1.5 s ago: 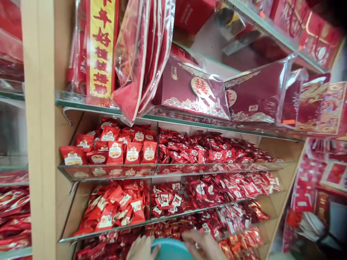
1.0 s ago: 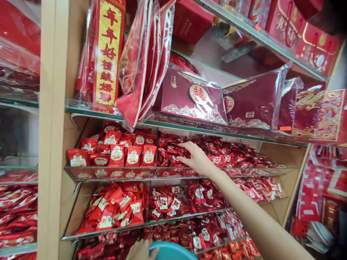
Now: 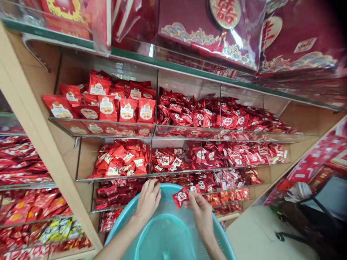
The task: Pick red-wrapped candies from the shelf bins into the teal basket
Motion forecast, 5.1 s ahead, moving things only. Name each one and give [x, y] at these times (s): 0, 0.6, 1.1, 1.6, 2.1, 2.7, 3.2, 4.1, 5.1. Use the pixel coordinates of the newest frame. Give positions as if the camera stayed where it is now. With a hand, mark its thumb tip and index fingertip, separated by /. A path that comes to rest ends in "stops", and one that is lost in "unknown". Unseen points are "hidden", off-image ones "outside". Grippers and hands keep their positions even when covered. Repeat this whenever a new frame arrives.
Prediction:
teal plastic basket: [168, 233] [170, 240] [169, 242] [170, 244] [174, 241] [183, 247] [177, 251] [172, 251] [171, 230]
red-wrapped candy: [181, 197] [180, 199] [176, 202] [167, 216] [162, 253] stops
left hand: [161, 190]/[163, 185] [177, 203]/[175, 214] [174, 206]/[172, 216] [167, 195]/[171, 195] [169, 189]/[170, 184] [172, 188]/[171, 185] [160, 209]/[159, 204] [151, 210]/[152, 203] [154, 205]/[153, 203]
right hand: [189, 194]/[187, 193] [188, 202]/[191, 194] [183, 205]/[187, 200] [171, 218]/[176, 219] [187, 211]/[190, 213] [218, 210]/[220, 216] [210, 223]/[207, 217] [204, 223]/[201, 214] [200, 213]/[198, 207]

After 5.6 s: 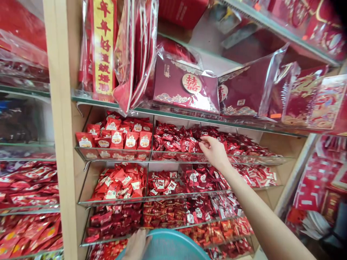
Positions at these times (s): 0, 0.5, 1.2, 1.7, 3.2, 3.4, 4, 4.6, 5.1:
teal plastic basket: [169, 247] [168, 257] outside outside outside outside outside outside outside
red-wrapped candy: hidden [193, 142] [164, 240] outside outside outside outside outside outside
right hand: [200, 143]/[199, 139] [193, 143]/[193, 134] [169, 251]/[158, 232] outside outside outside outside [174, 184]/[170, 176] [196, 147]/[184, 141]

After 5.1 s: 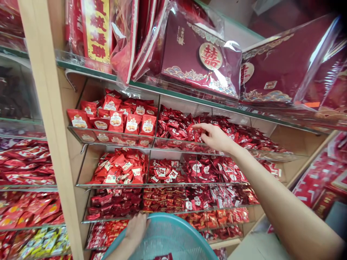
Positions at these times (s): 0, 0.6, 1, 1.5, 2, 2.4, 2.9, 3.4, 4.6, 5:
teal plastic basket: [165, 240] [165, 240] [165, 254] outside outside outside outside stops
red-wrapped candy: hidden [201, 135] [199, 166] [165, 222] [159, 233] [159, 239] [160, 233] [167, 236] outside [165, 255]
left hand: [147, 219]/[147, 216] [147, 218]/[146, 216] [147, 220]/[148, 216] [147, 223]/[150, 216] [153, 234]/[152, 236] [153, 237]/[150, 240] [154, 234]/[151, 237] [158, 236]/[154, 235] [157, 238]/[152, 236] [156, 239]/[152, 236]
right hand: [204, 135]/[191, 128] [202, 131]/[200, 131] [204, 163]/[203, 163] [175, 223]/[174, 225] [170, 231]/[166, 234] [166, 227]/[163, 232] [166, 234]/[161, 233] [166, 238]/[163, 237] outside/[161, 247] outside/[164, 259]

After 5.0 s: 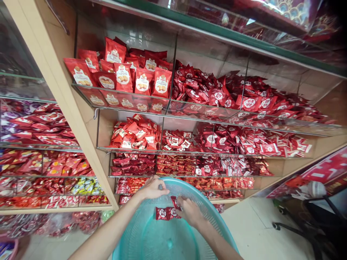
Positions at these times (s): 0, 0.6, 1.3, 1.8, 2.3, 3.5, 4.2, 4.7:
teal plastic basket: [172, 228] [175, 225] [177, 205] [177, 194] [178, 195] [177, 216] stops
red-wrapped candy: [176, 203] [161, 208] [163, 202] stops
red-wrapped candy: hidden hidden hidden hidden [224, 89] [184, 181] [178, 190] [173, 188]
left hand: [169, 192]/[165, 190] [169, 189]/[166, 188] [163, 185]/[164, 185] [163, 185]/[163, 186] [163, 185]/[163, 186] [164, 187]/[164, 188] stops
right hand: [179, 209]/[175, 206] [158, 201]/[159, 199] [179, 176]/[177, 179] [226, 93]/[222, 81] [218, 93]/[218, 80] [188, 177]/[179, 182] [178, 196]/[176, 182] [170, 194]/[172, 181]

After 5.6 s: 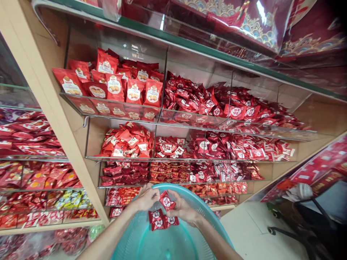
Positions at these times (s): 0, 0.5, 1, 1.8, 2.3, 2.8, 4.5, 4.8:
teal plastic basket: [171, 230] [171, 232] [171, 232] [171, 230] [171, 209] [171, 202] [171, 225] [173, 226]
red-wrapped candy: [167, 201] [165, 202] [174, 213] [169, 210] stops
left hand: [159, 196]/[158, 199] [158, 198]/[158, 201] [164, 198]/[159, 198] [160, 196]/[157, 195] [149, 189]/[150, 182] [145, 188]/[148, 181] [148, 190]/[150, 184] [147, 190]/[150, 184]
right hand: [169, 213]/[167, 192] [165, 203]/[162, 199] [173, 205]/[173, 210] [176, 206]/[179, 213] [182, 188]/[181, 195] [230, 119]/[231, 117] [160, 202]/[159, 203] [161, 220]/[155, 207]

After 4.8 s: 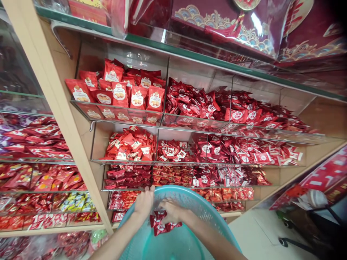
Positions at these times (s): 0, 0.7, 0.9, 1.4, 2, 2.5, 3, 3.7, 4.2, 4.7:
teal plastic basket: [176, 231] [175, 231] [175, 231] [175, 232] [175, 235] [175, 232] [174, 211] [173, 206] stops
red-wrapped candy: [160, 214] [160, 216] [160, 216] [164, 211] [159, 211] [162, 215] [153, 222] hidden hidden hidden
red-wrapped candy: hidden hidden hidden hidden hidden hidden hidden hidden [213, 110] [213, 128]
right hand: [164, 224]/[157, 211] [162, 228]/[157, 215] [162, 230]/[158, 216] [160, 202]/[160, 204] [163, 204]/[161, 210] [166, 208]/[162, 214] [185, 146]/[183, 153] [199, 113]/[197, 106] [219, 100]/[218, 103] [215, 144]/[210, 138]

